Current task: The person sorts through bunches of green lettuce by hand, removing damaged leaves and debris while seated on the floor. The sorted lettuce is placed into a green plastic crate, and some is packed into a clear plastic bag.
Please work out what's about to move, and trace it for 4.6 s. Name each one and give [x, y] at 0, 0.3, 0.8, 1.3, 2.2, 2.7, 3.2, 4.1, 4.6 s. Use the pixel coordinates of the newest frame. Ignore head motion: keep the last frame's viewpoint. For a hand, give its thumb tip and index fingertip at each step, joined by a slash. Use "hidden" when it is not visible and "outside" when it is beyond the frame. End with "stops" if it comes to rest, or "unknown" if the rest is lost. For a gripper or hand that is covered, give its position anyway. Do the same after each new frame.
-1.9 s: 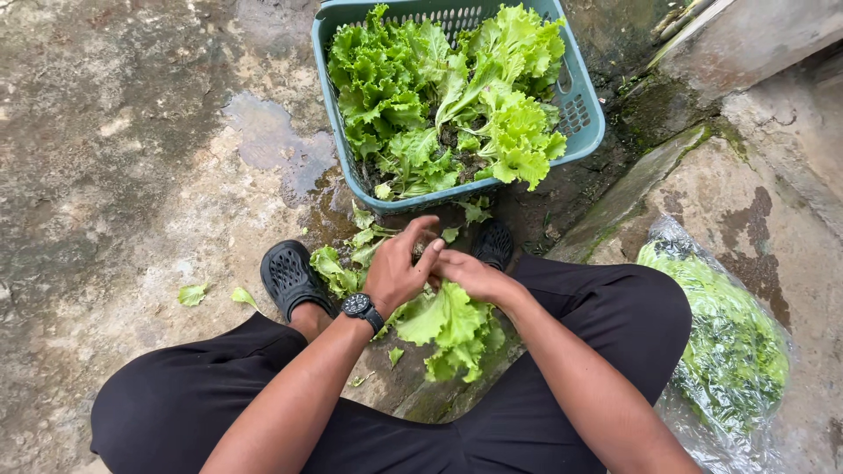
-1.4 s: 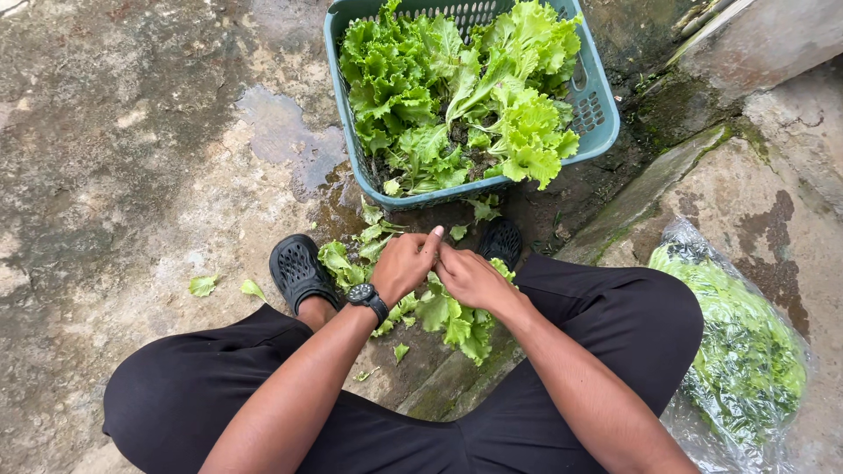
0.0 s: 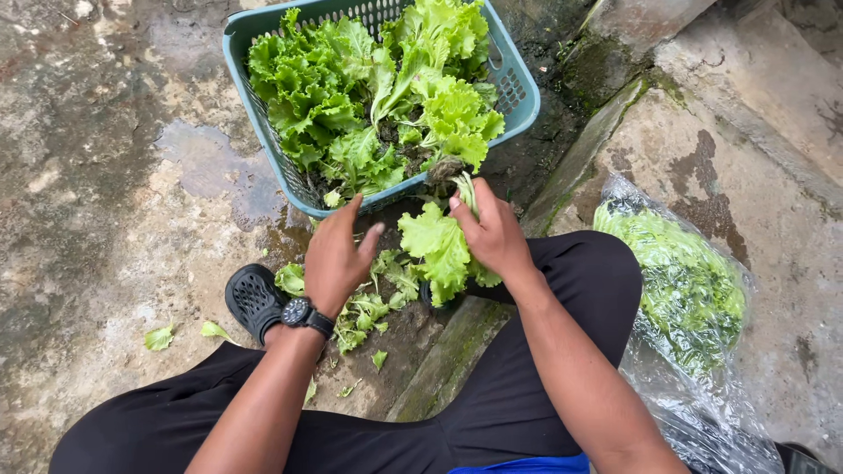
light green lettuce bunch with long pale stems: [445, 237] [440, 238] [432, 208] [450, 213] outside [678, 344] [715, 256] [659, 254] hidden
clear plastic bag of lettuce: [674, 296] [674, 296] [674, 296] [674, 296] [674, 296] [737, 310] [754, 293] [753, 301] [790, 306]
left hand: [377, 227]/[358, 202] [473, 259]/[429, 201] [467, 240]/[450, 206] [508, 219]/[440, 174] [704, 418]/[716, 416] [737, 420]/[809, 411] [773, 427]/[807, 412] [721, 410]/[786, 410] outside/[842, 424]
right hand: [456, 202]/[456, 207] [435, 197]/[435, 203] [430, 268]/[444, 174] [429, 271]/[456, 179] outside [666, 383]/[667, 382] [697, 242]/[756, 257] [619, 263]/[675, 235] [650, 302]/[713, 279]

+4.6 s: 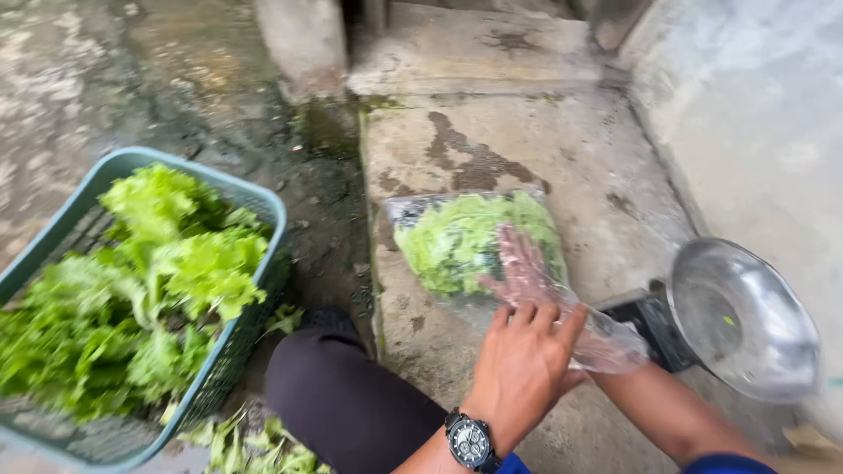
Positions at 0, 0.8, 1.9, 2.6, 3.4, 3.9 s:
clear plastic bag of lettuce: [487, 257] [243, 358] stops
small lettuce plant with dark root plug: hidden hidden hidden hidden [244, 237] [218, 309]
small broad-leaved lettuce plant with root plug: [213, 274] [213, 274] [162, 260] [229, 244] [175, 255] [175, 255]
left hand: [581, 378]/[581, 307] [100, 409]/[74, 399] [124, 383]/[110, 372] [173, 359]/[152, 348] [133, 368]/[119, 354] [134, 353]/[104, 333]
right hand: [477, 276]/[498, 225] [184, 349]/[162, 272] [186, 234]/[152, 234] [267, 212]/[232, 194] [215, 219]/[221, 215] [185, 271]/[194, 271]

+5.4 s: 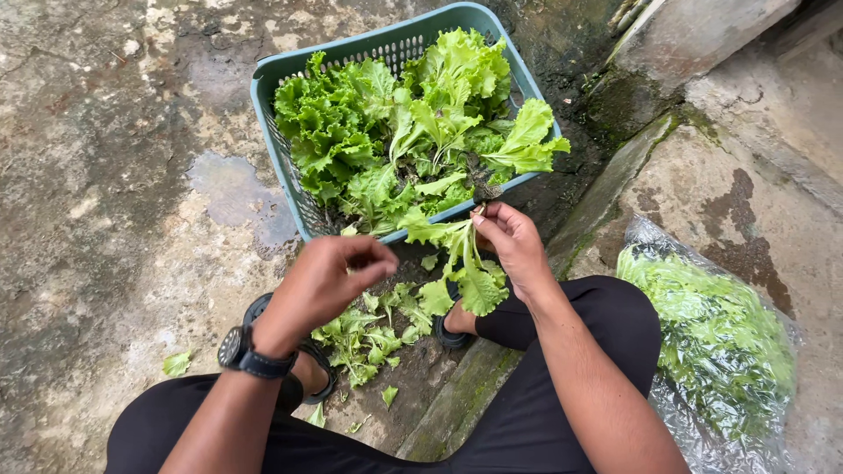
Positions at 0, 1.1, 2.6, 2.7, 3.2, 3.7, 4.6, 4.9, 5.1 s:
small lettuce plant with dark root plug: [464, 253] [446, 290] [452, 270] [451, 277] [439, 286] [469, 241] [360, 225] [358, 218] [364, 219]
left hand: [391, 270]/[396, 265] [428, 267]/[432, 264] [383, 298]/[373, 295] [405, 283]/[394, 277] [423, 258]/[429, 256] [355, 288]/[352, 276] [328, 192]/[359, 185] [339, 185]/[364, 180] [345, 186]/[368, 187]
right hand: [472, 218]/[472, 217] [441, 270]/[443, 254] [456, 250]/[451, 228] [448, 259]/[444, 238] [428, 272]/[427, 248] [482, 219]/[482, 208] [491, 159]/[493, 161] [499, 157]/[495, 146] [486, 161]/[488, 164]

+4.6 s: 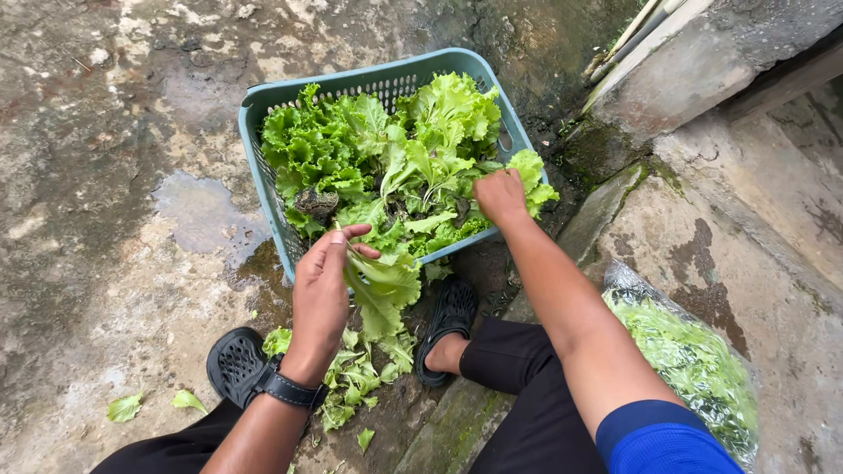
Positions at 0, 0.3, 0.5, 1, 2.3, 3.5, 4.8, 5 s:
small lettuce plant with dark root plug: [366, 267] [367, 261] [373, 263] [349, 249] [345, 334] [338, 382] [407, 327] [387, 339]
small broad-leaved lettuce plant with root plug: [524, 184] [518, 177] [518, 178] [541, 147] [479, 296] [513, 266] [422, 338] [404, 350]
left hand: [336, 233]/[366, 225] [349, 227]/[375, 222] [356, 229]/[378, 230] [335, 220]/[358, 217] [396, 297]/[393, 285] [379, 359]/[377, 348] [409, 295]/[399, 280] [397, 292]/[396, 280]
right hand: [480, 194]/[481, 197] [489, 194]/[485, 183] [476, 196]/[476, 200] [556, 120]/[549, 112] [482, 254]/[481, 251] [542, 222]/[537, 218] [425, 279]/[404, 284] [414, 293]/[411, 281]

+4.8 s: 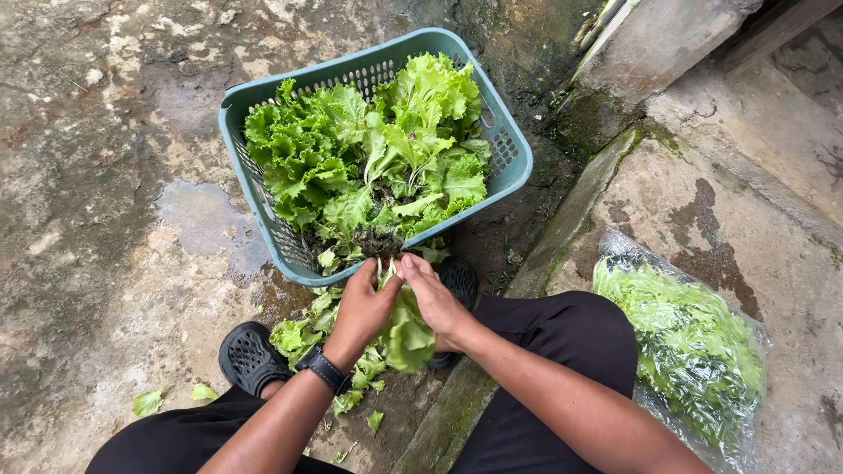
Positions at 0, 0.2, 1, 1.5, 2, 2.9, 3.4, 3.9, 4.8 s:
small lettuce plant with dark root plug: [393, 309] [368, 321] [248, 265] [254, 257] [257, 237] [146, 223] [138, 221] [118, 228] [204, 209]
small broad-leaved lettuce plant with root plug: [408, 319] [385, 331] [261, 269] [269, 260] [272, 237] [164, 209] [155, 212] [135, 217] [225, 207]
large leafy lettuce plant with root ball: hidden hidden [326, 211] [326, 211] [326, 211] [326, 211] [336, 214] [329, 210] [394, 148]
left hand: [390, 278]/[382, 264] [376, 275]/[377, 265] [255, 216]/[261, 213] [250, 210]/[255, 210] [243, 209]/[254, 203] [116, 201]/[128, 194] [120, 192]/[130, 185] [104, 194]/[121, 187] [236, 191]/[234, 184]
right hand: [403, 261]/[389, 268] [393, 275]/[394, 264] [385, 151]/[392, 156] [411, 149]/[389, 128] [456, 105]/[474, 85] [354, 225]/[330, 196] [355, 258]/[370, 257] [358, 249]/[378, 249] [474, 116]/[468, 101]

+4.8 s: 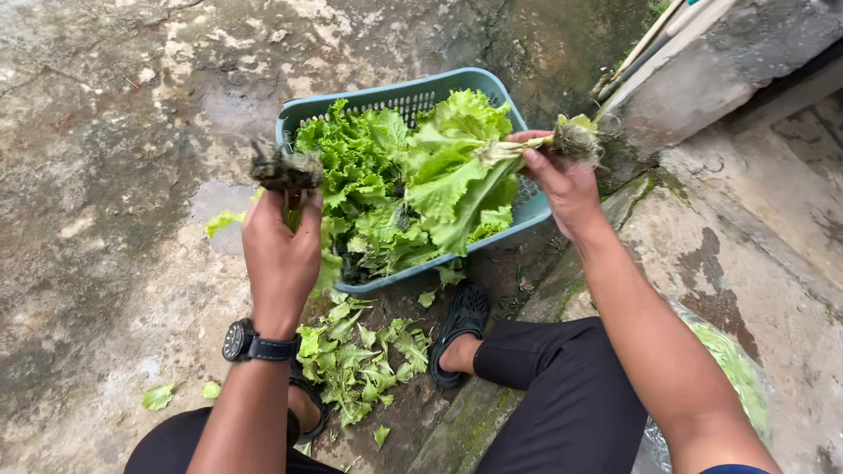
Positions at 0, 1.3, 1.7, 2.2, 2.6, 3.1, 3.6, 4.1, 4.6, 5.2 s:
small lettuce plant with dark root plug: [292, 211] [408, 318] [349, 277] [319, 198] [338, 198] stops
small broad-leaved lettuce plant with root plug: [310, 211] [414, 325] [353, 283] [315, 191] [334, 193] stops
large leafy lettuce plant with root ball: [477, 174] [494, 333] [529, 310] [560, 299] [534, 310] [517, 360] [473, 362] [490, 336] [459, 366] [452, 373]
left hand: [309, 197]/[307, 191] [416, 283]/[411, 287] [359, 256]/[350, 246] [352, 223]/[344, 226] [388, 240]/[391, 229] [432, 311]/[439, 305] [342, 316]/[344, 319] [374, 331]/[373, 323] [433, 316]/[429, 312] [430, 312]/[432, 312]
right hand: [524, 152]/[518, 138] [458, 274]/[443, 271] [516, 254]/[502, 250] [537, 251]/[521, 245] [488, 259]/[476, 257] [456, 285]/[452, 285] [464, 286]/[453, 285] [482, 269]/[468, 267] [428, 292]/[424, 294] [430, 303]/[429, 302]

